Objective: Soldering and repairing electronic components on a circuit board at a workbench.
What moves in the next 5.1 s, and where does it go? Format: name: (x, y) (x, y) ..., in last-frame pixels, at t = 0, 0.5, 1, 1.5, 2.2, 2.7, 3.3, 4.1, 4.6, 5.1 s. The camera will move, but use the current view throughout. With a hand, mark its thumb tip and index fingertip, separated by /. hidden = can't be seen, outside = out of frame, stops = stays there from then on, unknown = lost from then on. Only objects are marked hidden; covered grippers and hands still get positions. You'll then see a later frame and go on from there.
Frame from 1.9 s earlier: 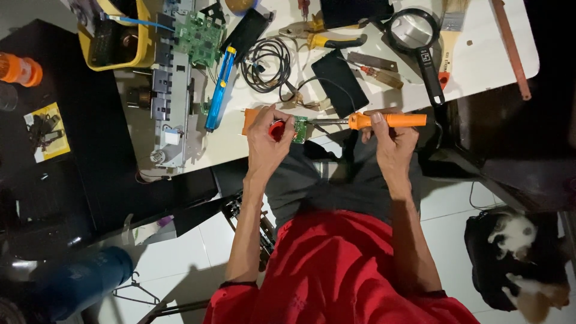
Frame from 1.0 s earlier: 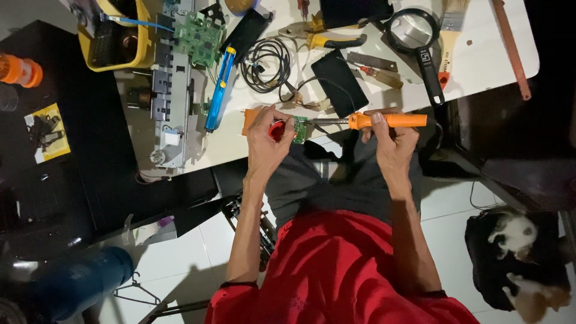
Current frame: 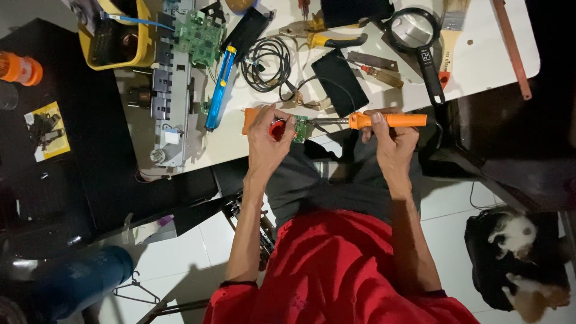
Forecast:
orange soldering iron: (371, 121) (371, 120) (371, 121) (370, 122) (370, 121) (369, 122) (367, 150) (348, 162) (346, 162) (342, 166)
right hand: (371, 113)/(365, 127) (368, 112)/(363, 127) (374, 113)/(365, 129) (370, 115)/(364, 127) (371, 113)/(363, 125) (368, 115)/(365, 130) (359, 147)/(363, 140) (336, 152)/(346, 153) (331, 155)/(342, 153) (327, 163)/(340, 161)

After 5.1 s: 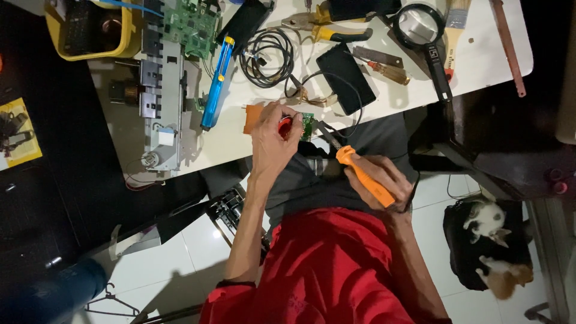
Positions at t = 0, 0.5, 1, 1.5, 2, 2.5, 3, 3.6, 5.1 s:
orange soldering iron: (356, 166) (357, 165) (356, 165) (356, 165) (356, 165) (355, 165) (372, 143) (372, 139) (372, 138)
right hand: (340, 163)/(354, 160) (349, 165)/(363, 155) (343, 163)/(359, 160) (348, 172)/(356, 156) (347, 169)/(354, 155) (346, 170)/(352, 163) (368, 142)/(368, 137) (362, 137)/(370, 136) (365, 135)/(374, 133)

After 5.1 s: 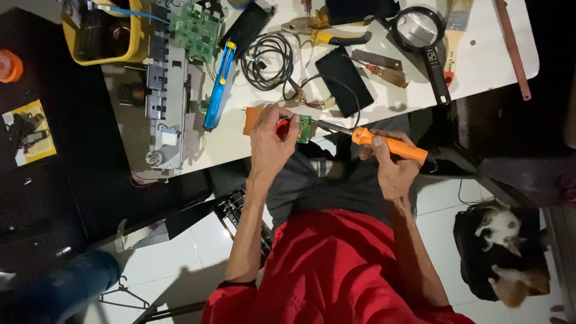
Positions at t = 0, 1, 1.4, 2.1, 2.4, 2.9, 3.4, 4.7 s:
orange soldering iron: (373, 140) (367, 152) (360, 165) (387, 111) (377, 92) (368, 78) stops
right hand: (365, 136)/(375, 134) (362, 158)/(362, 149) (356, 168)/(354, 160) (391, 109)/(388, 105) (386, 85)/(379, 80) (374, 68)/(366, 76) (379, 62)/(369, 83) (368, 69)/(363, 77)

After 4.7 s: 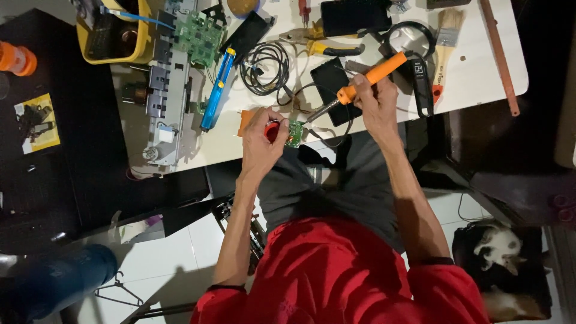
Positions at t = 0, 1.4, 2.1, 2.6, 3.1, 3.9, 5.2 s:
orange soldering iron: (356, 88) (354, 88) (355, 87) (356, 87) (318, 30) outside (362, 90)
right hand: (358, 79)/(354, 86) (357, 77)/(354, 87) (358, 75)/(352, 85) (359, 75)/(355, 83) (316, 31)/(316, 32) (274, 3)/outside (368, 78)/(358, 89)

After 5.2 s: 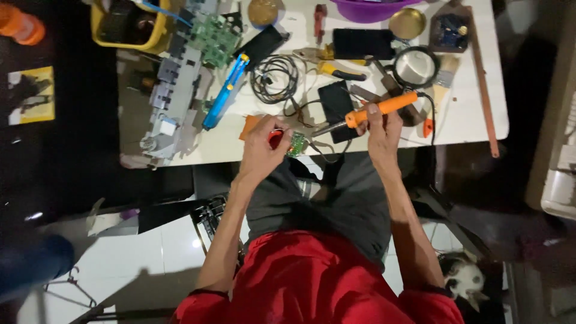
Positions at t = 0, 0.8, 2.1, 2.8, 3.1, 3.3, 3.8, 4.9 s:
right hand: (373, 104)/(361, 112) (367, 106)/(360, 107) (366, 107)/(361, 108) (366, 106)/(358, 108) (365, 108)/(360, 110) (363, 111)/(357, 111) (357, 108)/(352, 110) (362, 110)/(360, 114)

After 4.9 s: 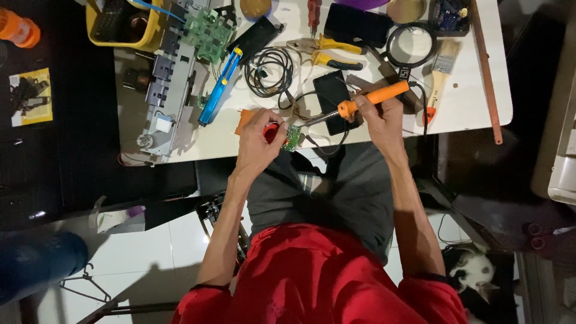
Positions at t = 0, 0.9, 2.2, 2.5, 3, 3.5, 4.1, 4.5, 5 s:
orange soldering iron: (356, 105) (381, 114) (361, 115) stops
right hand: (359, 99)/(357, 104) (395, 113)/(395, 105) (364, 111)/(362, 111) (364, 109)/(361, 112) (363, 111)/(360, 118) (362, 111)/(360, 118) (362, 112)/(360, 114) (363, 111)/(360, 115) (363, 111)/(362, 107)

